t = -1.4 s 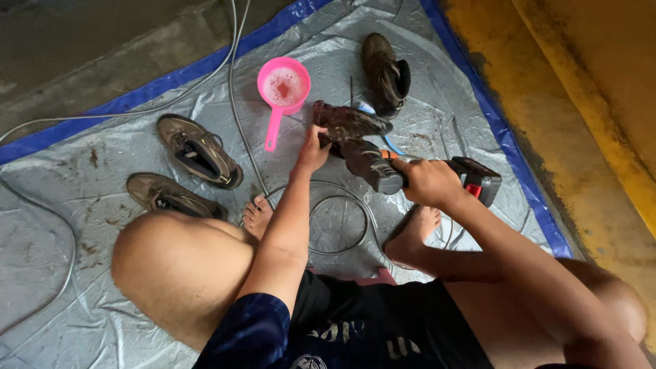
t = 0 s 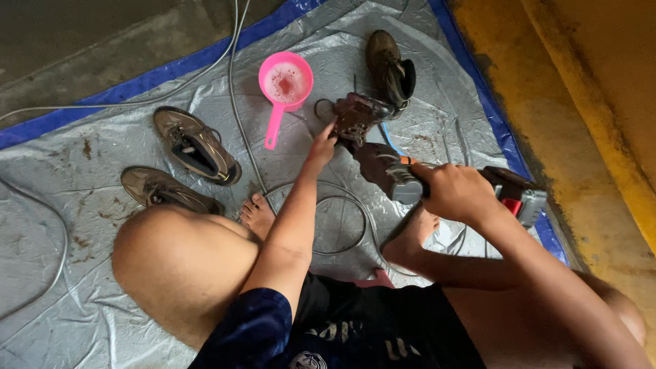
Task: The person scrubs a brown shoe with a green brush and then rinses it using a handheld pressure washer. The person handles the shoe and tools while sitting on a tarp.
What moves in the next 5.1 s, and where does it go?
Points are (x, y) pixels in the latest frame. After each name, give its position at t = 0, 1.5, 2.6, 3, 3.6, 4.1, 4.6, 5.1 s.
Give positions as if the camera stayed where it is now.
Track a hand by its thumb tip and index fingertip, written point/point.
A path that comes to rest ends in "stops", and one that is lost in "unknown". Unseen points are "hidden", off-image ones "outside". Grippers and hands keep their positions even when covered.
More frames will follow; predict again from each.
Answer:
brown shoe: (357, 117) (337, 106) (332, 109) (335, 117) (340, 118) stops
handheld pressure washer: (415, 179) (469, 154) (464, 151) (460, 150) (465, 153) (453, 161) (441, 155) (440, 158)
left hand: (338, 133)/(337, 116) (332, 115)/(331, 96) (320, 111)/(316, 111) (322, 112)/(321, 99) (325, 113)/(327, 101) (318, 109)/(320, 96) (318, 109)/(326, 96) (323, 121)/(321, 92)
right hand: (431, 197)/(413, 168) (467, 181)/(473, 159) (466, 181)/(471, 159) (463, 179)/(469, 152) (473, 185)/(476, 151) (460, 187)/(463, 165) (455, 180)/(452, 157) (469, 182)/(459, 170)

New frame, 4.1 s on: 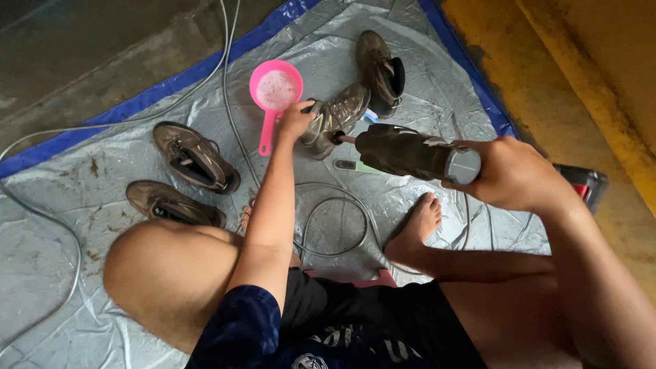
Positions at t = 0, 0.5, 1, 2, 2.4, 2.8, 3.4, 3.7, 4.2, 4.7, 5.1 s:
brown shoe: (334, 121) (335, 119) (334, 118) (335, 117) (336, 116) (334, 117) (338, 133) (344, 132) (336, 131) (340, 143) (337, 106)
handheld pressure washer: (439, 159) (427, 154) (426, 157) (432, 152) (441, 144) (440, 142) (441, 150) (446, 154) (452, 147) (460, 154) (444, 152)
left hand: (313, 115)/(315, 101) (312, 114)/(320, 101) (318, 126)/(315, 98) (316, 124)/(315, 97) (315, 125)/(314, 97) (315, 124)/(313, 97) (308, 137)/(321, 112) (326, 138)/(326, 121) (316, 137)/(323, 119) (332, 126)/(345, 133) (319, 113)/(335, 104)
right hand: (447, 184)/(450, 162) (442, 177)/(439, 155) (456, 179)/(446, 167) (453, 177)/(447, 157) (451, 172)/(457, 152) (450, 170)/(454, 148) (449, 177)/(452, 147) (457, 181)/(462, 160) (464, 175)/(469, 157) (469, 183)/(474, 160) (449, 180)/(453, 151)

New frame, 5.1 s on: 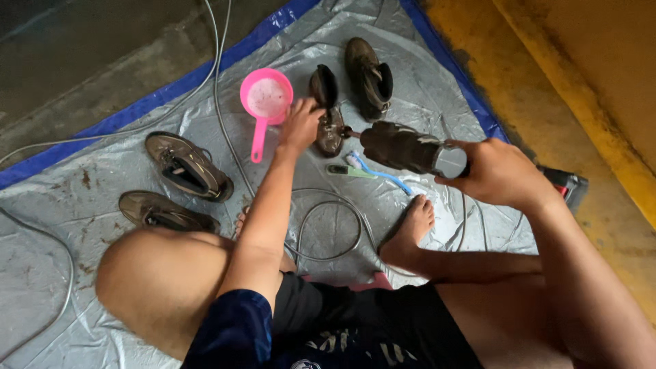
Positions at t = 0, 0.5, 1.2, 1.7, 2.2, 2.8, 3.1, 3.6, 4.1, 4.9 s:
brown shoe: (327, 113) (326, 110) (320, 109) (316, 112) (316, 110) (317, 124) (318, 123) (318, 117) (317, 116) (333, 130)
handheld pressure washer: (430, 155) (420, 156) (427, 153) (420, 159) (430, 148) (432, 131) (430, 134) (430, 140) (431, 149) (450, 133)
left hand: (309, 120)/(325, 111) (320, 158)/(328, 135) (321, 161)/(321, 131) (311, 156)/(295, 125) (311, 153)/(291, 120) (308, 167)/(307, 147) (309, 164)/(302, 120) (317, 162)/(312, 127) (316, 160)/(311, 126) (321, 117)/(322, 102)
right hand: (437, 182)/(440, 153) (438, 180)/(437, 163) (437, 179)/(441, 156) (422, 186)/(426, 161) (429, 177)/(440, 153) (437, 164)/(448, 141) (437, 168)/(446, 147) (436, 171)/(453, 153) (436, 180)/(453, 167) (450, 166)/(471, 158)

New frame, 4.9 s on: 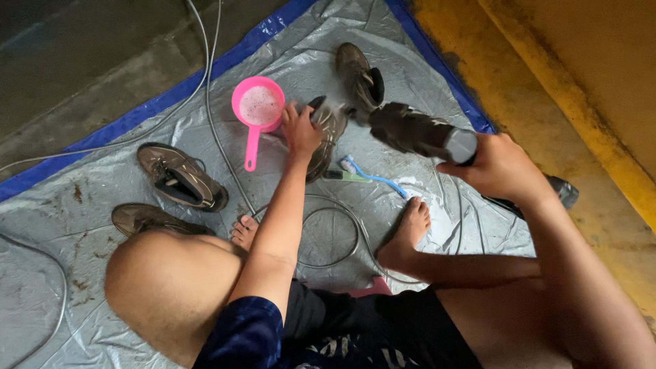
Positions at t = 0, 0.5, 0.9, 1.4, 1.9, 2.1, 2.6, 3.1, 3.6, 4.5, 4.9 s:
brown shoe: (325, 138) (302, 145) (300, 145) (297, 147) (327, 143) (329, 139) (327, 138) (310, 131) stops
handheld pressure washer: (439, 138) (446, 144) (443, 142) (449, 142) (457, 133) (452, 136) (458, 135) (426, 158) (423, 147) (410, 168) (409, 178)
left hand: (312, 125)/(313, 111) (315, 137)/(327, 126) (331, 144)/(322, 125) (334, 145)/(329, 122) (341, 154)/(356, 146) (335, 146)/(347, 141) (320, 144)/(340, 144) (318, 173)/(315, 141) (317, 152)/(297, 137) (293, 137)/(264, 138) (304, 144)/(300, 138)
right hand: (440, 171)/(461, 162) (449, 176)/(489, 173) (445, 174)/(469, 166) (452, 177)/(458, 156) (460, 167)/(472, 153) (453, 171)/(465, 155) (457, 170)/(469, 152) (431, 188)/(441, 172) (423, 180)/(439, 153) (418, 194)/(421, 169) (430, 198)/(429, 188)

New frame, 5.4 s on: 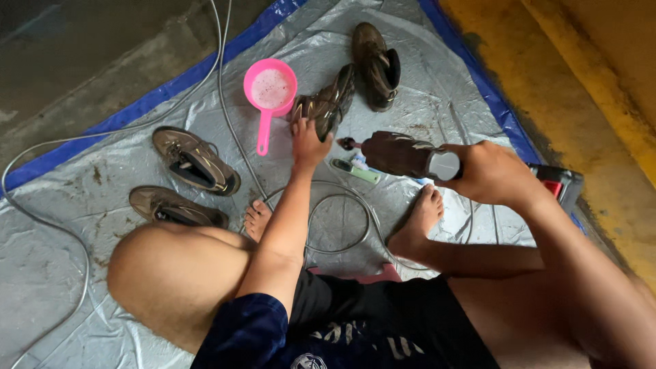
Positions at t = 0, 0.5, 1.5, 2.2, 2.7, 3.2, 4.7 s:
brown shoe: (327, 105) (322, 110) (311, 128) (325, 91) (327, 87) (330, 101) (332, 99)
handheld pressure washer: (425, 160) (429, 135) (451, 136) (467, 126) (467, 125) (431, 151) (409, 177)
left hand: (331, 135)/(314, 122) (327, 144)/(322, 112) (352, 120)/(348, 92) (321, 94)/(299, 73) (331, 105)/(313, 92) (313, 119)/(306, 123) (322, 125)/(309, 136)
right hand: (437, 184)/(438, 157) (437, 166)/(444, 142) (454, 161)/(471, 148) (467, 160)/(478, 139) (469, 160)/(481, 141) (443, 182)/(445, 146) (427, 201)/(416, 168)

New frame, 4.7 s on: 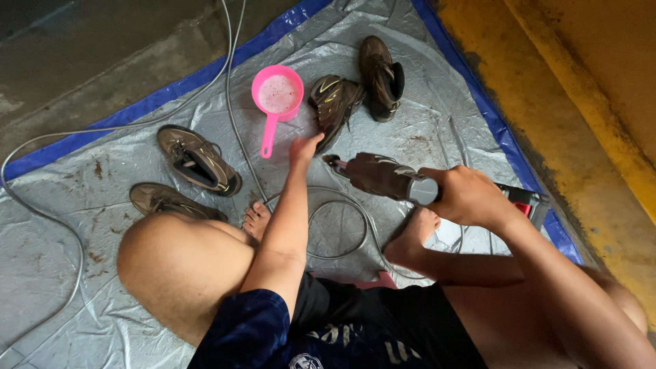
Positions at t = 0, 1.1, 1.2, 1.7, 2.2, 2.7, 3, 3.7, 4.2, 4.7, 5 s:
handheld pressure washer: (408, 183) (443, 146) (448, 145) (446, 148) (453, 137) (438, 157) (427, 169) (444, 154) (451, 137) (492, 113) (484, 121)
left hand: (323, 132)/(310, 142) (327, 135)/(329, 122) (331, 134)/(330, 121) (331, 134)/(330, 121) (335, 137)/(329, 121) (331, 133)/(327, 122) (330, 133)/(326, 123) (329, 133)/(325, 125) (335, 142)/(325, 125) (336, 122)/(323, 109) (336, 97)/(324, 82)
right hand: (425, 207)/(415, 175) (445, 176)/(457, 156) (454, 176)/(464, 157) (452, 178)/(461, 162) (460, 171)/(469, 152) (441, 187)/(451, 168) (432, 195)/(446, 185) (447, 181)/(461, 166) (453, 164)/(469, 149) (487, 141)/(494, 138) (471, 132)/(474, 140)

